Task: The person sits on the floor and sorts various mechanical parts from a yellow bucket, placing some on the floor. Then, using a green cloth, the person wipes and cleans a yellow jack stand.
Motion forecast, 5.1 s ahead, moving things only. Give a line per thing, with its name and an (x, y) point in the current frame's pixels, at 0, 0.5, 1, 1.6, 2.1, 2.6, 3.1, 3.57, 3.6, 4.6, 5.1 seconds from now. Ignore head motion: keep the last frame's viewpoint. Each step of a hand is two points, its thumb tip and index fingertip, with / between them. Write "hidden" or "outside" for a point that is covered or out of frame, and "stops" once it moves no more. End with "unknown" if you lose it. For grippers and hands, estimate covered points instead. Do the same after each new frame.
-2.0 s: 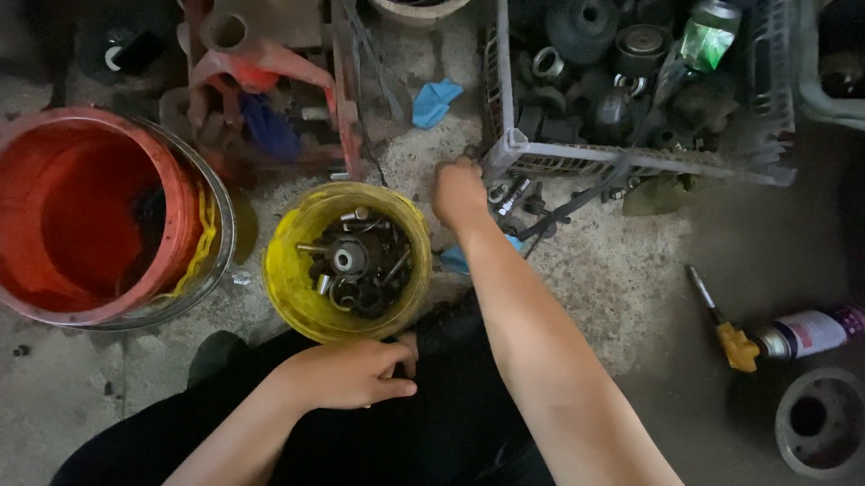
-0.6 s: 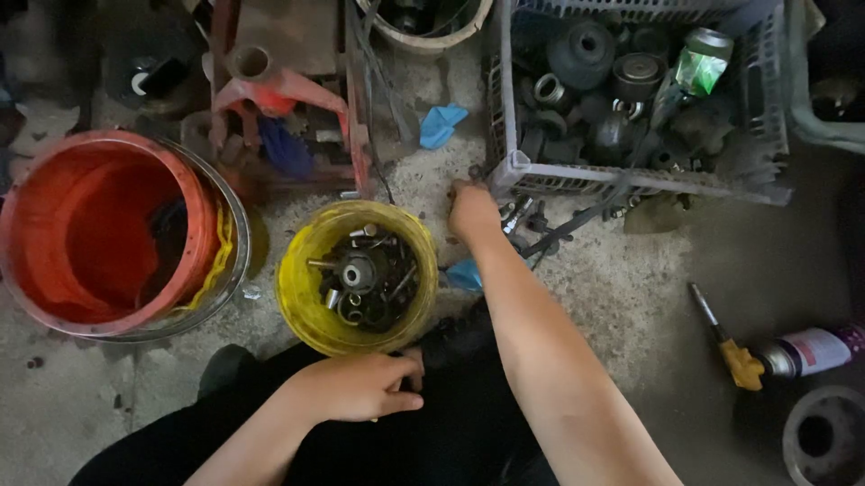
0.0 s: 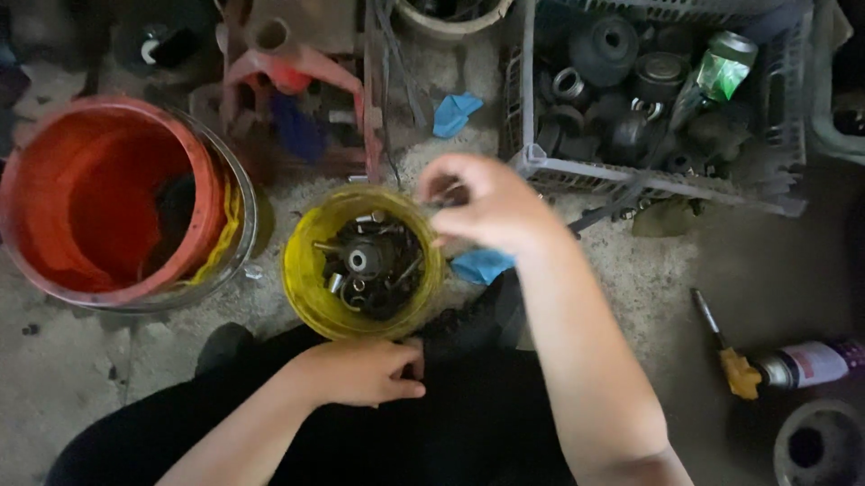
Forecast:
shiny metal socket: (523, 210) (523, 210) (523, 210) (523, 210) (523, 210) (523, 210) (495, 200) (465, 189) (459, 189) hidden hidden
right hand: (432, 227)/(421, 201) (500, 204)/(501, 185) (509, 207)/(512, 200) (417, 214)/(410, 210) (519, 201)/(524, 197) (525, 215)/(547, 201) (506, 209)/(530, 202) (470, 207)/(468, 201) (464, 210)/(458, 202) (383, 212)/(375, 206) (513, 232)/(526, 217)

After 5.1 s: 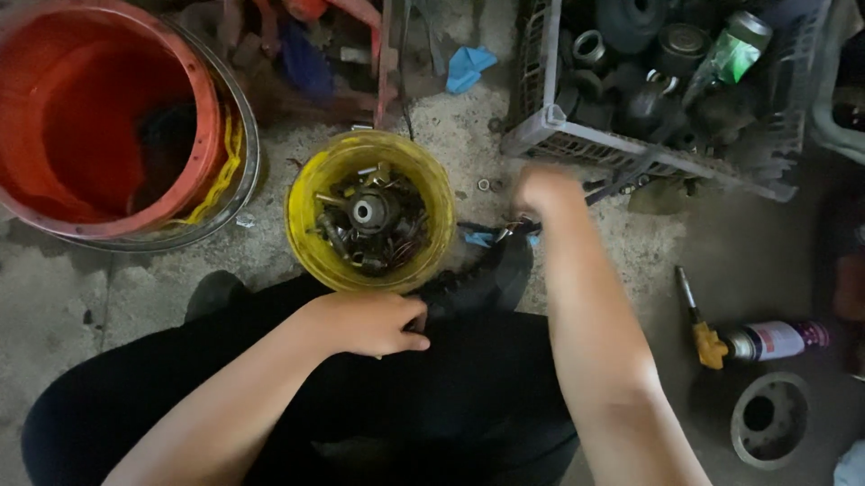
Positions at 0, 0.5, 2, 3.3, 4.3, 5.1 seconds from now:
bolt with large washer: hidden (474, 195) (400, 197) hidden hidden hidden
right hand: (516, 210)/(529, 195) (490, 186)/(506, 173) (425, 208)/(417, 192) (476, 198)/(485, 169) (486, 140)/(489, 126) (496, 151)/(491, 131)

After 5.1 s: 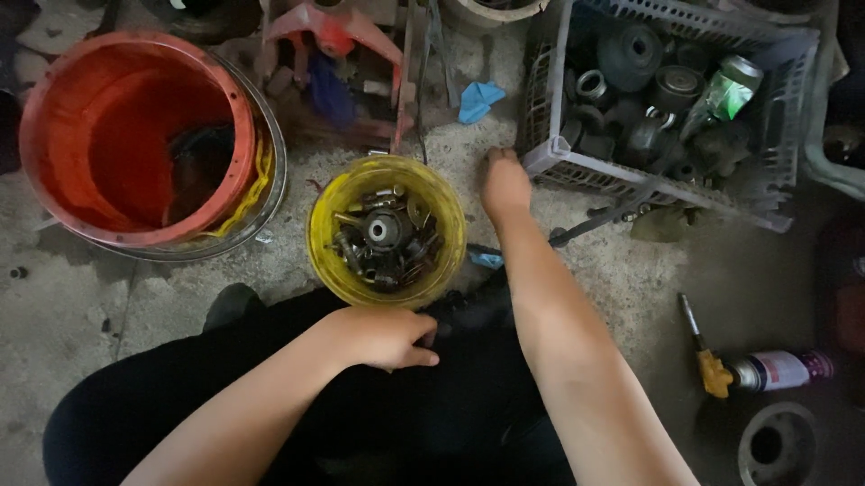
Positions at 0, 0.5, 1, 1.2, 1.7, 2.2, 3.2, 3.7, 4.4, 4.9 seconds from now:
green cloth: hidden hidden (402, 360) (412, 360) (399, 355) (409, 355) (383, 361) (379, 368) (384, 359) (384, 355)
small silver nut: hidden hidden hidden hidden (583, 202) (583, 202) (583, 202) (583, 202) (583, 202) (516, 196)
left hand: (434, 363)/(423, 348) (441, 360)/(428, 345) (446, 353)/(438, 342) (459, 351)/(448, 344) (444, 292)/(442, 309) (447, 292)/(444, 311) (425, 300)/(421, 316) (424, 307)/(419, 321) (429, 298)/(421, 314) (427, 296)/(420, 312)
right hand: (498, 175)/(493, 156) (452, 169)/(450, 154) (613, 213)/(613, 202) (596, 249)/(595, 227) (548, 244)/(555, 225) (557, 249)/(568, 244) (563, 218)/(579, 208) (563, 231)/(583, 243) (595, 234)/(597, 229) (592, 221)/(605, 208)

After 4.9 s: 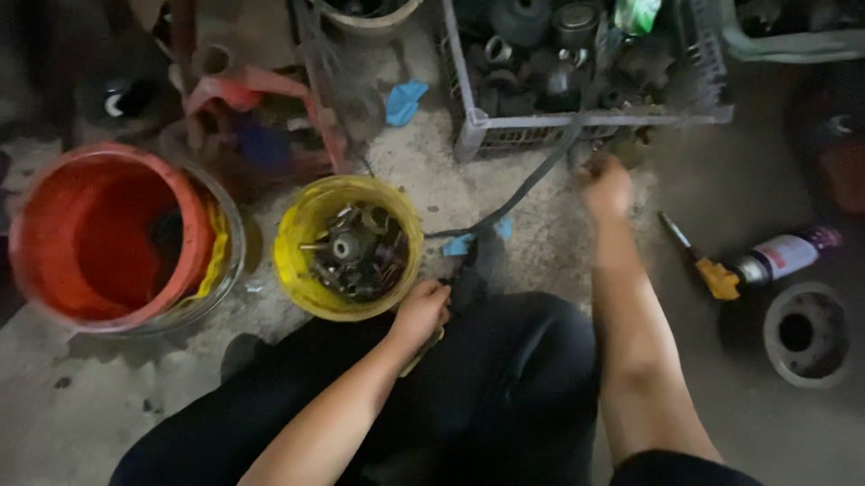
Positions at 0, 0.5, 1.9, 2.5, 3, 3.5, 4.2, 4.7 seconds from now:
green cloth: (423, 350) (402, 348) (298, 289) (242, 276) (305, 291) (292, 280) (283, 291) (304, 313)
small silver nut: (512, 173) (385, 197) hidden hidden hidden hidden hidden hidden
left hand: (448, 288)/(446, 304) (422, 297)/(423, 307) (274, 304)/(264, 294) (274, 309)/(272, 297) (263, 312)/(255, 290) (301, 305)/(285, 277) (290, 295)/(274, 270) (286, 289)/(294, 278)
right hand: (591, 177)/(601, 161) (380, 228)/(370, 197) (328, 300)/(325, 263) (321, 315)/(314, 265) (335, 304)/(319, 264) (323, 314)/(306, 267) (292, 301)/(268, 274) (304, 303)/(305, 285)

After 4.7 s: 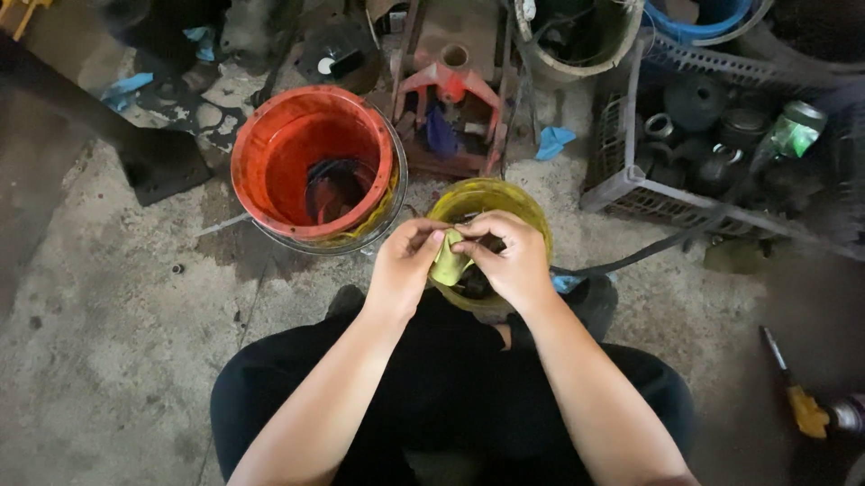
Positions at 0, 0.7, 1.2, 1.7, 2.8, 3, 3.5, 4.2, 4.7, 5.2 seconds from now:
green cloth: (450, 258) (452, 257) (455, 245) (465, 257) (447, 259) (453, 258) (465, 251) (462, 240) (454, 248) (432, 313)
left hand: (441, 235)/(446, 229) (444, 234)/(447, 219) (447, 242)/(443, 231) (446, 233)/(450, 237) (452, 249)/(457, 235) (455, 250)/(458, 235) (446, 236)/(458, 238) (444, 231)/(456, 232) (426, 218)/(444, 227) (373, 297)/(402, 297)
right hand: (457, 248)/(465, 234) (464, 242)/(466, 237) (461, 238)/(466, 233) (467, 245)/(475, 235) (454, 240)/(467, 233) (460, 232)/(467, 231) (468, 225)/(463, 232) (488, 215)/(482, 222) (463, 244)/(468, 238) (461, 261)/(446, 266)

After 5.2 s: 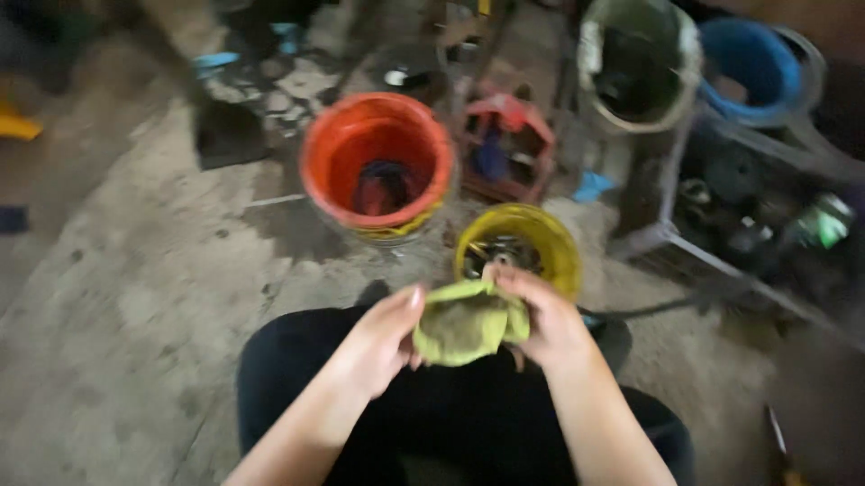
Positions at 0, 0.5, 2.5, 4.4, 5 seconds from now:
green cloth: (468, 323) (289, 464) hidden (168, 58) (205, 62)
left hand: (415, 296)/(440, 302) (208, 452)/(230, 450) outside unknown
right hand: (506, 280)/(489, 282) (315, 423)/(299, 415) unknown

